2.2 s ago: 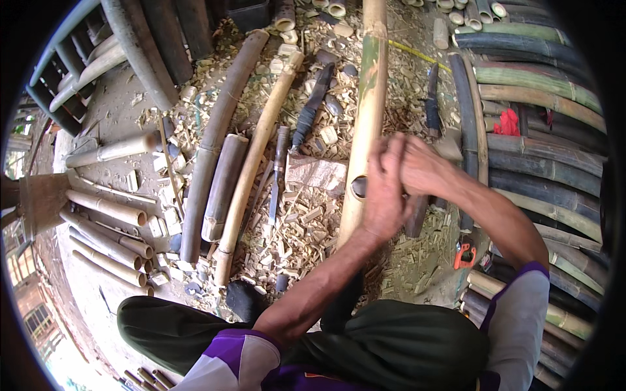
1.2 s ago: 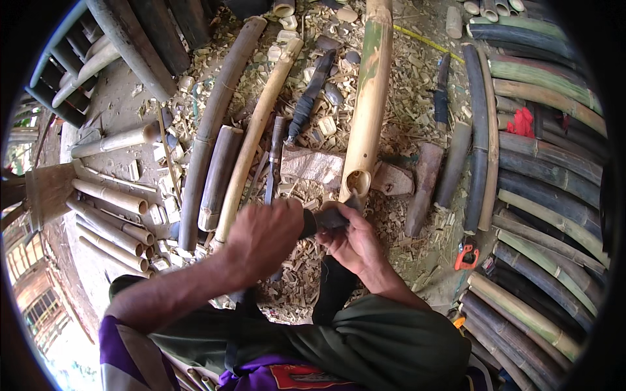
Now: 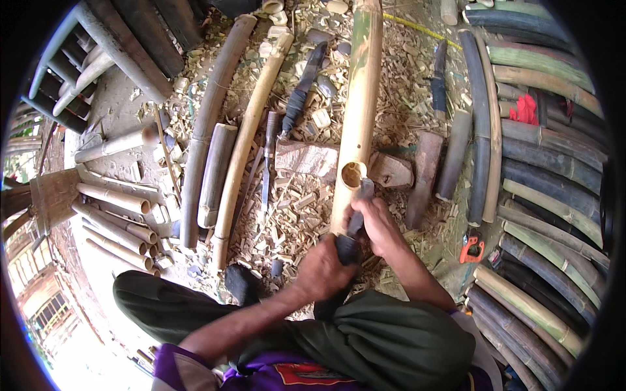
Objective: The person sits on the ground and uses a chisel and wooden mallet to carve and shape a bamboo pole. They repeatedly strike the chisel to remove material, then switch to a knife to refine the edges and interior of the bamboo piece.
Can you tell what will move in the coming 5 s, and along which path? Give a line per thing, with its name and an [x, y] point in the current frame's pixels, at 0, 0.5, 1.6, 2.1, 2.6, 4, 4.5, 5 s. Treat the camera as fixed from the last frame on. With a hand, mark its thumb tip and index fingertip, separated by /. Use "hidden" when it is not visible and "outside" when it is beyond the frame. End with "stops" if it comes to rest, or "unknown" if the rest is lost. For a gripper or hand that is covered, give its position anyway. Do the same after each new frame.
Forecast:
carving knife with black-wrapped wooden handle: [349, 239] [307, 193] [302, 186] [354, 236] [325, 183] hidden hidden [388, 228]
left hand: [355, 267]/[337, 245] [290, 201]/[274, 199] [278, 205]/[272, 194] [359, 267]/[341, 249] [303, 190]/[300, 187] [407, 204]/[448, 175] [403, 177]/[397, 117] [387, 244]/[420, 208]
right hand: [355, 201]/[347, 218] [348, 170]/[336, 170] [338, 180]/[324, 182] [357, 205]/[357, 207] [352, 172]/[341, 174] [407, 172]/[411, 157] [388, 166]/[384, 156] [378, 216]/[380, 198]

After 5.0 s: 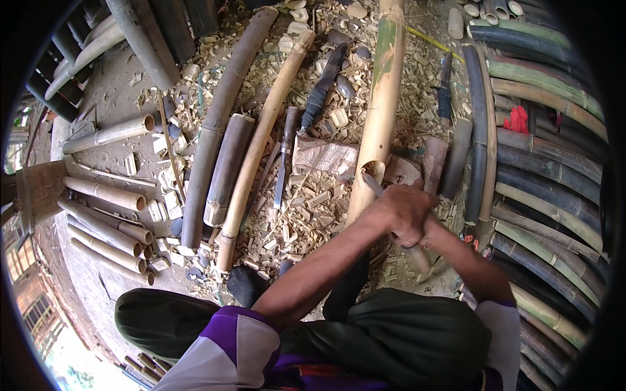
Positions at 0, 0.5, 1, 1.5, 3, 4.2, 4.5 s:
carving knife with black-wrapped wooden handle: [401, 225] [423, 224] [377, 239] [393, 224] [399, 234] stops
short dark bamboo tube with a shaved end: [228, 169] [228, 169] [228, 169] [242, 146] [416, 209] [394, 172] [390, 177]
left hand: [403, 240]/[430, 206] [417, 231]/[435, 192] [299, 145]/[276, 118] [251, 126]/[230, 110] [398, 228]/[422, 167] [320, 84]/[346, 71] [338, 99]/[350, 83]
right hand: [390, 214]/[390, 197] [398, 212]/[397, 191] [388, 205]/[377, 211] [388, 229]/[400, 222] [480, 158]/[438, 105] [390, 222]/[406, 185] [421, 211]/[384, 227]

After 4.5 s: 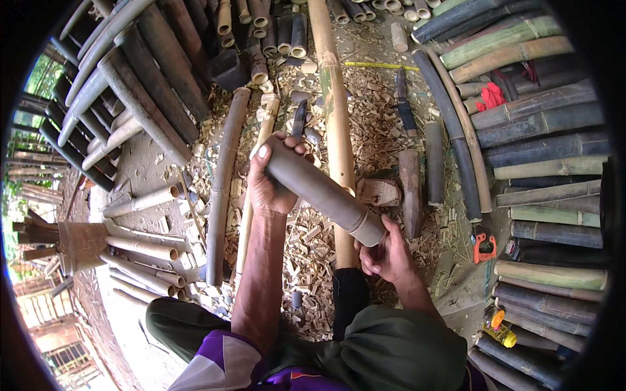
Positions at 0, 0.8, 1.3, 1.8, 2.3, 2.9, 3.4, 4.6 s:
carving knife with black-wrapped wooden handle: [392, 250] [392, 250] [392, 250] [392, 250] [392, 250] [390, 247] [393, 258] [316, 239]
short dark bamboo tube with a shaved end: [321, 192] [362, 209] [355, 203] [337, 209] [336, 207] [328, 209] [335, 223] [266, 250]
left hand: [263, 150]/[281, 135] [414, 231]/[402, 190] [395, 213]/[387, 183] [404, 215]/[394, 188] [363, 225]/[354, 189] [356, 223]/[335, 187] [363, 236]/[348, 204] [297, 252]/[294, 239]
right hand: [390, 218]/[357, 242] [367, 207]/[367, 194] [447, 140]/[408, 83] [347, 181]/[329, 136] [393, 181]/[396, 172] [385, 255]/[393, 241] [395, 237]/[391, 248] [340, 219]/[326, 227]

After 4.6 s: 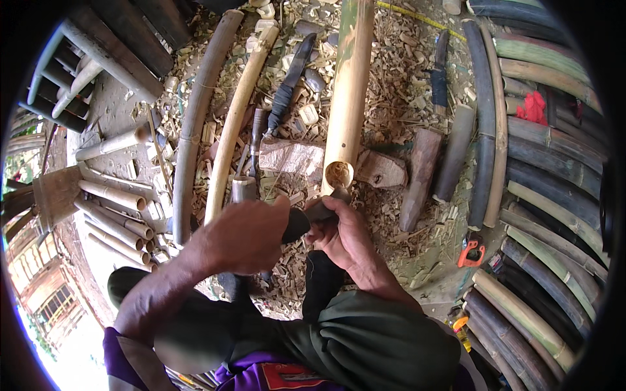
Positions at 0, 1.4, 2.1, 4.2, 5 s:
carving knife with black-wrapped wooden handle: [296, 224] hidden [344, 241] [395, 204] [392, 192]
left hand: [271, 239]/[269, 220] [296, 198]/[297, 199] [344, 265]/[326, 254] [396, 224]/[428, 209] [411, 197]/[420, 132]
right hand: [330, 197]/[312, 204] [344, 172]/[329, 168] [347, 201]/[345, 216] [400, 186]/[398, 182] [403, 185]/[400, 162]

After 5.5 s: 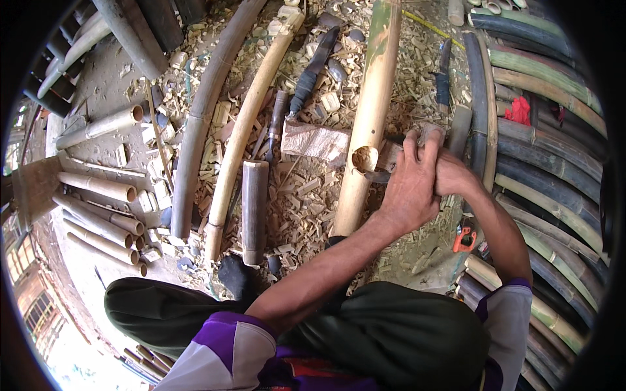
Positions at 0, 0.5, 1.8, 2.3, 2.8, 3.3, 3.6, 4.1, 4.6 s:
carving knife with black-wrapped wooden handle: [416, 180] [393, 217] [377, 225] stops
steel chisel with brown handle: [275, 135] [275, 135] [313, 77] [394, 197] [392, 191] [397, 185] [401, 192] [421, 142] [423, 157]
wooden club mallet: [431, 161] [431, 161] [431, 164] [455, 248] [507, 269] [482, 272] [531, 325] [494, 246] [536, 215]
left hand: [429, 190]/[433, 130] [387, 224]/[419, 196] [303, 50]/[311, 40] [411, 221]/[410, 206] [410, 208]/[408, 200] [414, 207]/[415, 194] [416, 212]/[418, 200] [436, 164]/[424, 160] [442, 172]/[438, 170]
right hand: [413, 181]/[406, 160] [373, 191]/[374, 191] [407, 178]/[437, 164] [426, 251]/[436, 228] [474, 283]/[501, 256] [441, 267]/[481, 254] [469, 279]/[505, 260] [463, 254]/[503, 237] [496, 235]/[549, 210]

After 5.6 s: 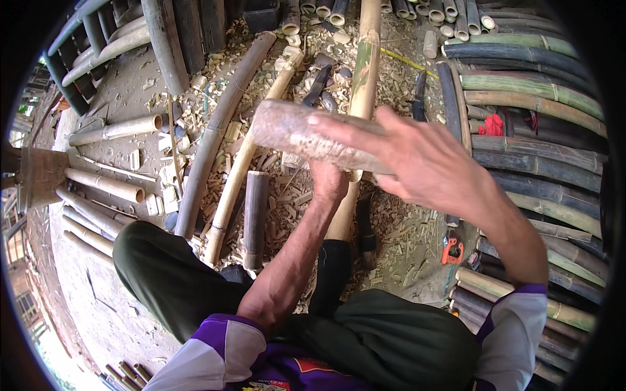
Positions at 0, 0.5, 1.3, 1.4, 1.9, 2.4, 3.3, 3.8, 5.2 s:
short dark bamboo tube with a shaved end: [255, 219] [255, 219] [255, 219] [255, 219] [255, 219] [255, 219] [255, 219] [266, 198] [364, 172]
wooden club mallet: [328, 137] [334, 130] [355, 135] [351, 133] [340, 129] [315, 136] [406, 141] [387, 190] [421, 198]
left hand: [336, 130]/[334, 124] [363, 148]/[353, 132] [342, 163]/[344, 170] [338, 159]/[341, 164] [330, 163]/[336, 166] [339, 155]/[337, 145] [263, 145]/[258, 141] [270, 180]/[265, 168] [305, 174]/[285, 159]
right hand: [393, 171]/[328, 128] [397, 175]/[329, 113] [399, 190]/[373, 110] [394, 190]/[369, 106] [393, 190]/[362, 101] [382, 183]/[326, 115] [403, 182]/[427, 115] [376, 208]/[403, 173] [376, 208]/[353, 193]

